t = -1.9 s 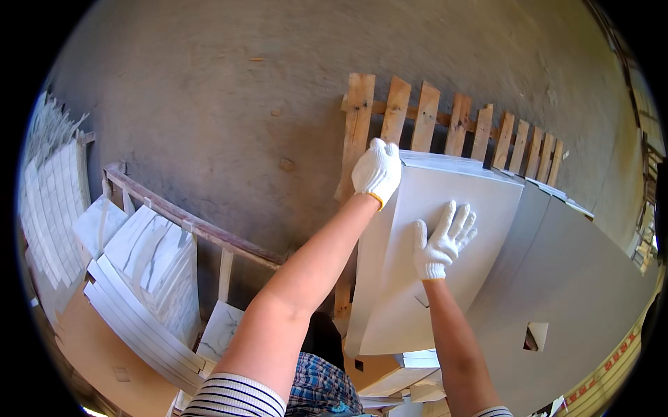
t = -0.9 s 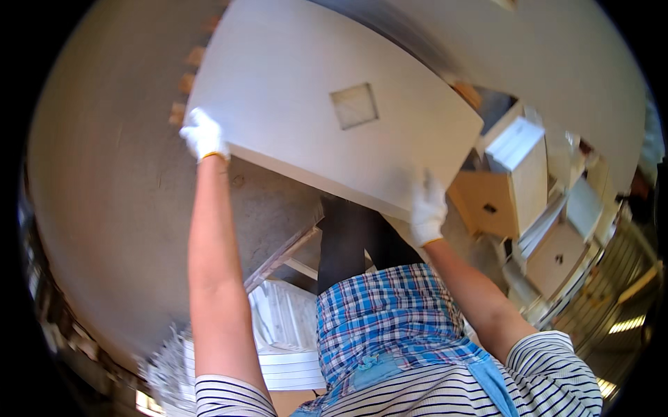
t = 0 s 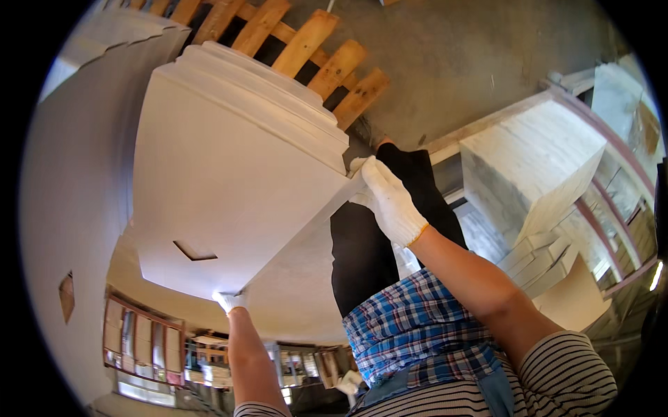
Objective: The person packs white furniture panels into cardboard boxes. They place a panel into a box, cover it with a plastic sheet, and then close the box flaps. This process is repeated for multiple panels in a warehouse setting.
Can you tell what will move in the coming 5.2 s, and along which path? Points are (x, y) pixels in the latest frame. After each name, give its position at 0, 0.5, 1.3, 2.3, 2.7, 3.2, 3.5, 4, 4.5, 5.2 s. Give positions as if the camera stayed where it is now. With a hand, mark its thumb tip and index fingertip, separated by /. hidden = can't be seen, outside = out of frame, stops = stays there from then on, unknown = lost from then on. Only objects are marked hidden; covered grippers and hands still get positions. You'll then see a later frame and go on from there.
white cardboard box with diamond cutout: (230, 193) (218, 201) (219, 197) (227, 188) (228, 199) (207, 244) (227, 210) (220, 156) (206, 139) (201, 232)
left hand: (214, 286)/(220, 277) (214, 282)/(220, 275) (213, 287)/(216, 279) (227, 272)/(230, 256) (235, 271)/(236, 253) (275, 250)/(262, 224) (261, 242)/(258, 219) (327, 162)/(301, 163) (331, 170)/(321, 144) (242, 291)/(247, 276)
right hand: (369, 161)/(352, 169) (345, 165)/(334, 174) (353, 180)/(351, 174) (341, 206)/(351, 183) (346, 187)/(346, 189) (156, 147)/(132, 142) (134, 116)/(140, 75) (136, 119)/(127, 97) (137, 72)/(119, 94) (117, 212)/(111, 181)

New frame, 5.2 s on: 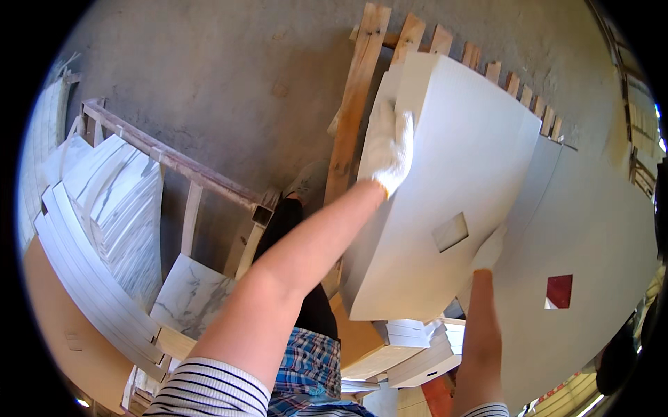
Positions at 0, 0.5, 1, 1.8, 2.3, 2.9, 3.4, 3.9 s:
white cardboard box with diamond cutout: (444, 193) (446, 183) (445, 177) (452, 181) (452, 190) (460, 188) (422, 274) (422, 274)
white cardboard box with brown interior: (89, 318) (89, 318) (89, 318) (89, 318) (89, 318) (89, 318) (89, 318) (87, 332)
left hand: (409, 115)/(388, 98) (442, 62)/(422, 44) (449, 111)/(429, 63) (452, 81)/(441, 56) (463, 84)/(442, 79) (422, 59)/(383, 27) (218, 242)/(216, 234) (127, 342)/(135, 337)
right hand: (505, 226)/(501, 222) (534, 156)/(525, 160) (537, 162)/(526, 169) (528, 167)/(523, 173) (527, 156)/(514, 168) (408, 220)/(445, 204) (373, 273)/(365, 269) (340, 278)/(342, 274)

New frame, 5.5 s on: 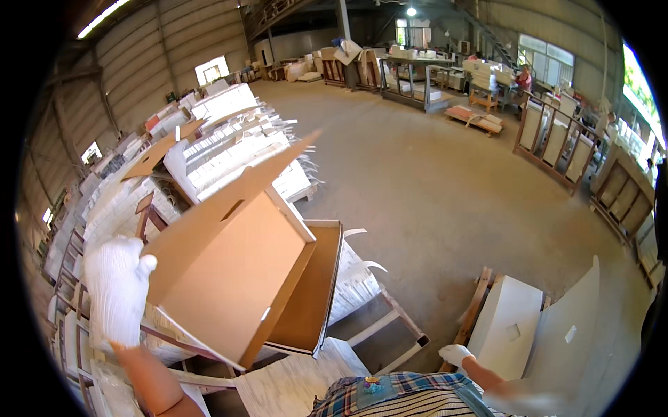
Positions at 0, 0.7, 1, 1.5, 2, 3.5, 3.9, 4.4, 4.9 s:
white cardboard box with brown interior: (230, 261) (343, 213) (435, 270) (518, 310) (541, 328) (525, 355) stops
left hand: (146, 259)/(136, 262) (355, 97)/(360, 91) (478, 153)/(485, 142) (517, 234)/(534, 212) (455, 322)/(453, 311) (458, 341)/(453, 339) (462, 397)/(458, 393) outside outside
right hand: (443, 353)/(441, 350) (491, 325)/(527, 282) (520, 345)/(528, 333) (567, 329)/(568, 334) (583, 323)/(583, 326) outside outside outside outside

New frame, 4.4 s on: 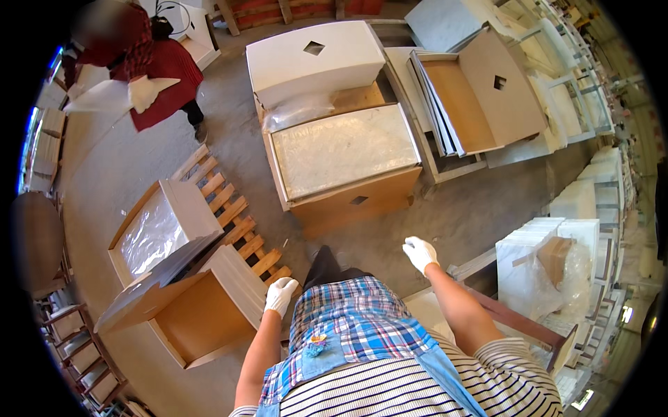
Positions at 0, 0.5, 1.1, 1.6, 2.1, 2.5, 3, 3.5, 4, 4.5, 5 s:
left hand: (294, 283)/(293, 282) (312, 242)/(307, 242) (326, 191)/(333, 204) (343, 167)/(336, 167) (337, 140)/(328, 125) (339, 125)/(335, 114) (343, 132)/(335, 119) (345, 131)/(337, 119) (297, 138)/(289, 134) (274, 157)/(267, 158) (269, 146)/(269, 148)
right hand: (404, 247)/(408, 242) (373, 215)/(374, 206) (365, 160)/(360, 156) (345, 121)/(342, 115) (354, 120)/(352, 113) (352, 119)/(351, 113) (352, 119)/(351, 115) (354, 119)/(353, 117) (363, 124)/(362, 117) (363, 123)/(361, 117) (413, 101)/(409, 111)

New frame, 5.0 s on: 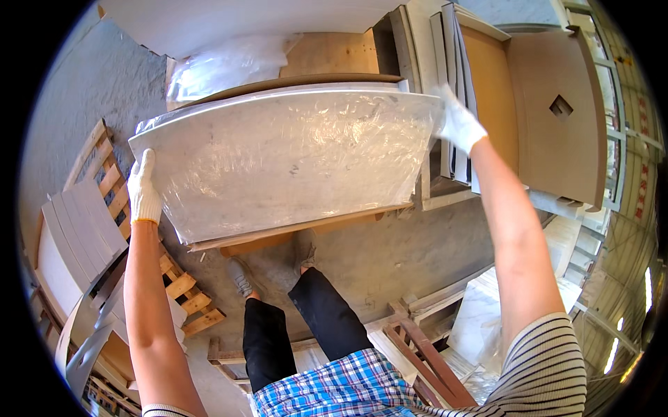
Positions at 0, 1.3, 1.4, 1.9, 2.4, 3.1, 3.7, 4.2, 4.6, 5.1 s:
white cardboard box with brown interior: (110, 360) (110, 360) (110, 360) (110, 360) (110, 360) (110, 360) (108, 335) (121, 319) (125, 313) (132, 308)
plastic-wrapped marble panel: (294, 162) (256, 296) (242, 313) (186, 347) (154, 324) (150, 316) stops
left hand: (150, 149)/(156, 146) (145, 355)/(153, 347) (142, 367)/(150, 356) (129, 391)/(134, 385) (101, 350)/(106, 347) (98, 319)/(102, 321) (94, 332)/(101, 329) (99, 328)/(104, 327) (102, 328)/(104, 327) (103, 331)/(97, 330)
right hand: (442, 90)/(424, 99) (387, 219)/(383, 206) (360, 252)/(364, 232) (219, 334)/(234, 310) (170, 331)/(184, 315) (152, 328)/(169, 318) (152, 327)/(171, 317) (153, 326)/(167, 317) (143, 347)/(153, 336) (130, 348)/(127, 335)

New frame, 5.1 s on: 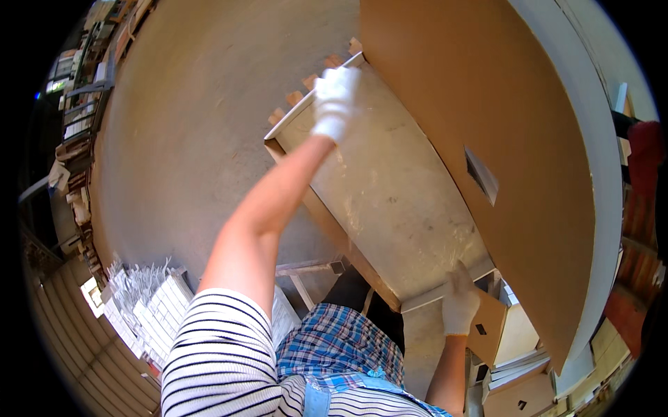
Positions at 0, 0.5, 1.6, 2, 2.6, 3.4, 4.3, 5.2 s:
bare white marble panel: (519, 334) (519, 334) (519, 334) (519, 334) (519, 334) (519, 334) (530, 324) (536, 351)
left hand: (350, 98)/(346, 81) (376, 192)/(374, 164) (321, 189)/(299, 173) (347, 303)/(329, 290) (475, 333)/(467, 323) (491, 344)/(482, 340) (491, 332)/(487, 333) (515, 345)/(508, 334)
right hand: (447, 275)/(456, 263) (407, 275)/(423, 245) (415, 315)/(416, 307) (432, 374)/(433, 364) (441, 390)/(441, 386) (527, 332)/(534, 326) (547, 313)/(546, 313) (530, 359)/(532, 356)

